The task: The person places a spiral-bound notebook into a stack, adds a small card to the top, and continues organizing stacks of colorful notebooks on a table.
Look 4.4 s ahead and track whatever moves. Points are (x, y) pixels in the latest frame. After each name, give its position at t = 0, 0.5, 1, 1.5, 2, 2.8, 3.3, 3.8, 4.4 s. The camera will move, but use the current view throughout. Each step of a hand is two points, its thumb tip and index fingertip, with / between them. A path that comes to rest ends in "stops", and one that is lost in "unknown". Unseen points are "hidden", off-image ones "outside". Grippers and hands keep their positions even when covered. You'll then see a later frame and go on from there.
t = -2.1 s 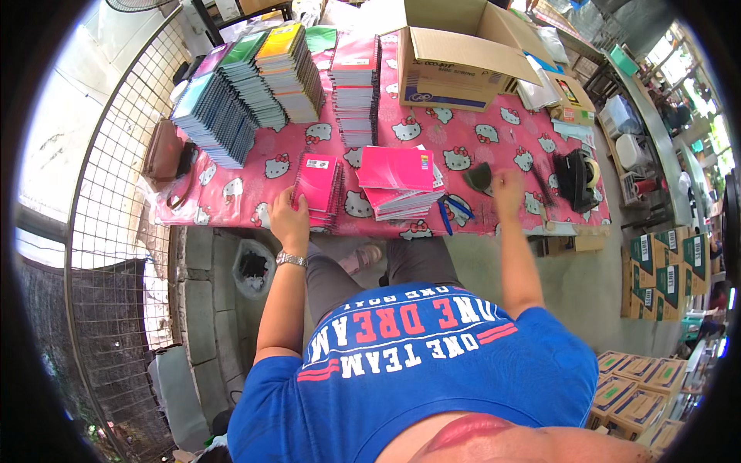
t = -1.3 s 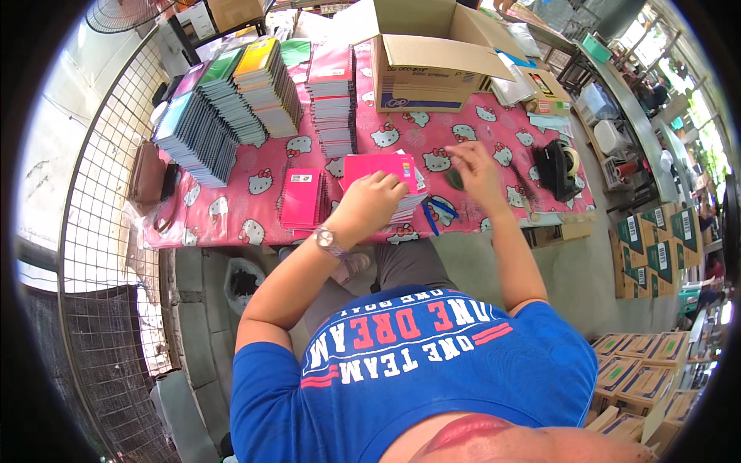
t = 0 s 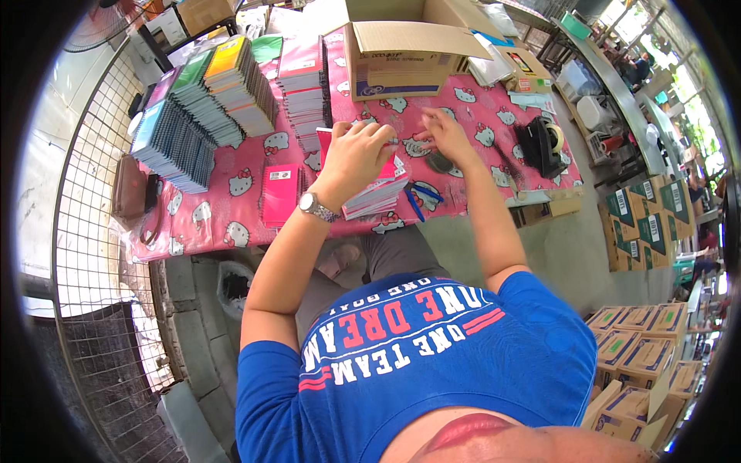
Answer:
pink spiral notebook: (359, 153) (364, 154) (357, 158) (363, 156) (367, 159) (370, 158) (371, 154) (370, 156) (374, 160)
dark green rubber pad: (439, 161) (439, 161) (439, 161) (421, 132) (398, 136) (399, 98) (417, 158) (416, 150) (414, 143)
black spiral wire coil: (415, 142) (416, 142) (411, 152) (416, 159) (404, 152) (381, 140) (377, 135) (380, 138) (409, 151)
left hand: (393, 149)/(391, 137) (396, 147)/(394, 136) (385, 150)/(385, 138) (381, 159)/(371, 139) (383, 161)/(375, 135) (368, 148)/(360, 129) (366, 142)/(358, 130) (363, 145)/(356, 135) (368, 151)/(353, 134)
right hand: (423, 126)/(412, 124) (417, 148)/(410, 138) (412, 133)/(401, 125) (432, 133)/(403, 121) (414, 147)/(396, 141) (397, 109)/(396, 99) (392, 146)/(397, 134) (374, 143)/(388, 136) (401, 152)/(404, 132)

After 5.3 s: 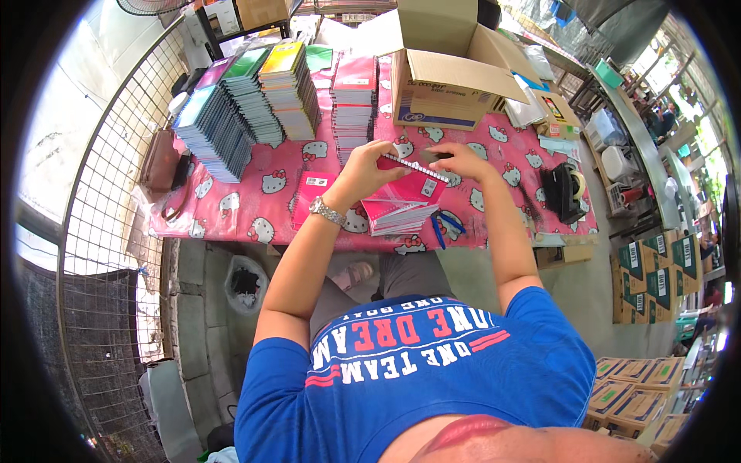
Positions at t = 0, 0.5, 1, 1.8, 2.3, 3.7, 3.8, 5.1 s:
pink spiral notebook: (405, 182) (411, 162) (410, 158) (320, 193) hidden (314, 193) stops
dark green rubber pad: (435, 155) (456, 180) (456, 180) (456, 180) (456, 180) (456, 180) (456, 180) (436, 165)
blue-handled pliers: (443, 225) (445, 217) (396, 178) (451, 224) stops
black spiral wire coil: (416, 167) (418, 148) (413, 146) hidden hidden hidden hidden hidden
left hand: (407, 173)/(396, 156) (391, 156)/(387, 152) (384, 159)/(385, 154) (323, 193)/(326, 164) (336, 176)/(334, 153) (421, 169)/(425, 155) (422, 170)/(426, 155) (416, 181)/(408, 161)
right hand: (432, 166)/(427, 155) (438, 221)/(449, 205) (398, 190)/(405, 159) (483, 195)/(488, 190) (523, 188)/(526, 187) (441, 179)/(441, 148) (440, 179)/(439, 148) (449, 170)/(441, 154)

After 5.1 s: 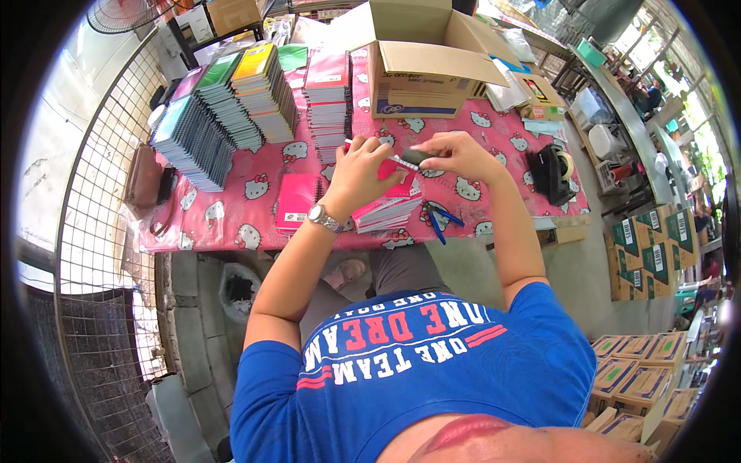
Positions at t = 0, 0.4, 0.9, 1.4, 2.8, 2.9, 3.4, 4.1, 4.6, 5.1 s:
pink spiral notebook: (381, 172) (384, 175) (380, 175) (381, 173) (294, 197) stops
dark green rubber pad: (417, 157) (426, 145) (398, 143) (432, 137) (440, 168) (440, 168) (440, 168) (440, 168) (440, 168) (431, 169)
black spiral wire coil: (417, 170) (403, 160) (389, 157) (387, 154) hidden hidden hidden hidden hidden hidden
left hand: (398, 176)/(388, 156) (387, 167)/(379, 147) (375, 163)/(367, 147) (371, 160)/(363, 146) (280, 207)/(272, 203) (281, 214)/(271, 210) (392, 201)/(391, 191) (399, 162)/(395, 156) (401, 173)/(400, 165) (403, 177)/(403, 162)
right hand: (430, 162)/(422, 146) (435, 150)/(436, 146) (419, 146)/(415, 140) (427, 151)/(430, 145) (435, 206)/(442, 195) (459, 187)/(467, 178) (499, 175)/(500, 170) (428, 171)/(423, 154) (423, 173)/(416, 160) (420, 173)/(415, 149)

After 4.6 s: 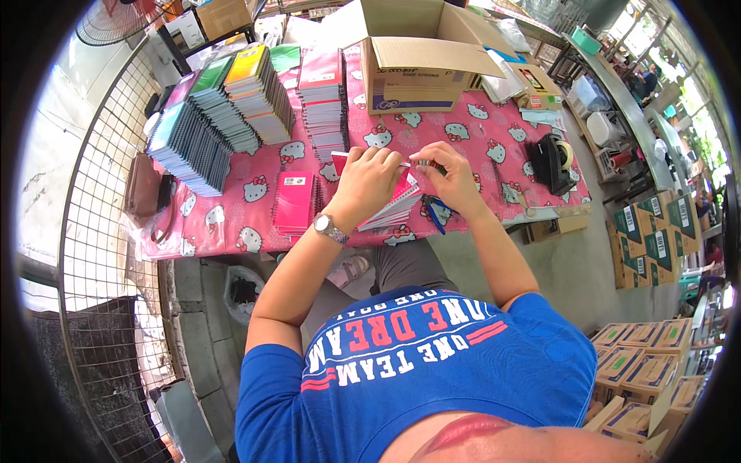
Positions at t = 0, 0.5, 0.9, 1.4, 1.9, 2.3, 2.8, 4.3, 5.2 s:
pink spiral notebook: (373, 175) (371, 175) (366, 181) (375, 181) (383, 179) (391, 170) (384, 172) (387, 185) (383, 180)
dark green rubber pad: (439, 168) (430, 164) (427, 163) (435, 153) (411, 154) (432, 135) (433, 177) (417, 148) (400, 122)
black spiral wire coil: (426, 166) (423, 174) (422, 188) (432, 183) (428, 179) (413, 156) (399, 158) (426, 179) (413, 170)
left hand: (399, 169)/(398, 161) (402, 174)/(401, 158) (395, 175)/(391, 163) (390, 179)/(380, 157) (397, 180)/(385, 156) (380, 161)/(379, 144) (370, 169)/(368, 156) (380, 177)/(372, 163) (376, 171)/(366, 158)
right hand: (421, 168)/(414, 156) (419, 168)/(412, 145) (425, 170)/(443, 155) (440, 156)/(414, 144) (433, 159)/(407, 149) (422, 152)/(424, 132) (402, 174)/(403, 156) (411, 159)/(407, 150) (399, 139)/(398, 132)

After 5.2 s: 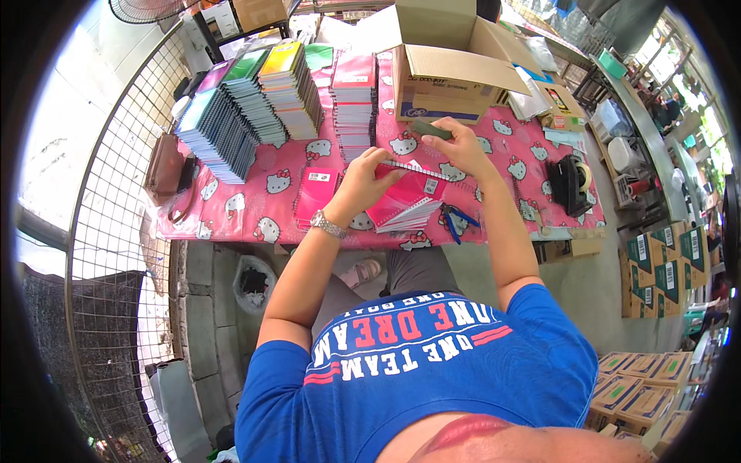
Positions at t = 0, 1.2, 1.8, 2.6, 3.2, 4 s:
pink spiral notebook: (408, 185) (407, 173) (407, 172) (407, 169) (413, 169) (413, 163)
dark green rubber pad: (430, 130) hidden hidden hidden (453, 171) (453, 171)
blue-handled pliers: (455, 219) (455, 219) (455, 219) (455, 219) (455, 219) (407, 192)
black spiral wire coil: (438, 177) (408, 159) (409, 159) (406, 159) (433, 152) (427, 148)
left hand: (402, 175)/(394, 161) (397, 168)/(391, 157) (397, 168)/(388, 162) (396, 168)/(386, 161) (394, 164)/(388, 157) (386, 165)/(385, 156)
right hand: (427, 146)/(427, 140) (415, 161)/(416, 150) (409, 162)/(410, 154) (407, 160)/(405, 150) (464, 150)/(466, 139) (406, 206)/(414, 172)

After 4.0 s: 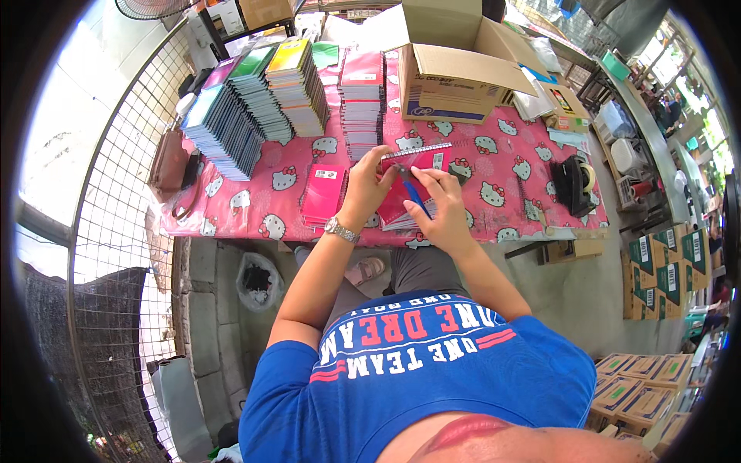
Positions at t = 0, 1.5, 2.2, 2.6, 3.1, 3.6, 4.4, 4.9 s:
pink spiral notebook: (417, 162) (323, 192) stops
pink spiral notebook: (396, 203) (421, 185) (406, 184) (408, 184) (406, 182) (406, 183) (412, 187) (424, 181)
dark green rubber pad: (460, 172) (460, 172) (460, 172) (460, 172) (460, 172) (454, 174) (445, 177) (455, 161)
blue-handled pliers: (412, 190) (470, 215) stops
left hand: (390, 163)/(389, 155) (412, 200)/(413, 180) (416, 183)/(416, 165) (428, 182)/(427, 170) (427, 183)/(425, 174) (423, 190)/(426, 176) (418, 194)/(409, 176) (414, 188)/(407, 169)
right hand: (411, 204)/(419, 170) (522, 193)/(527, 190) (485, 182)/(478, 168) (450, 182)/(444, 167) (445, 190)/(436, 174) (443, 178)/(435, 164) (446, 184)/(426, 168) (443, 184)/(423, 170)

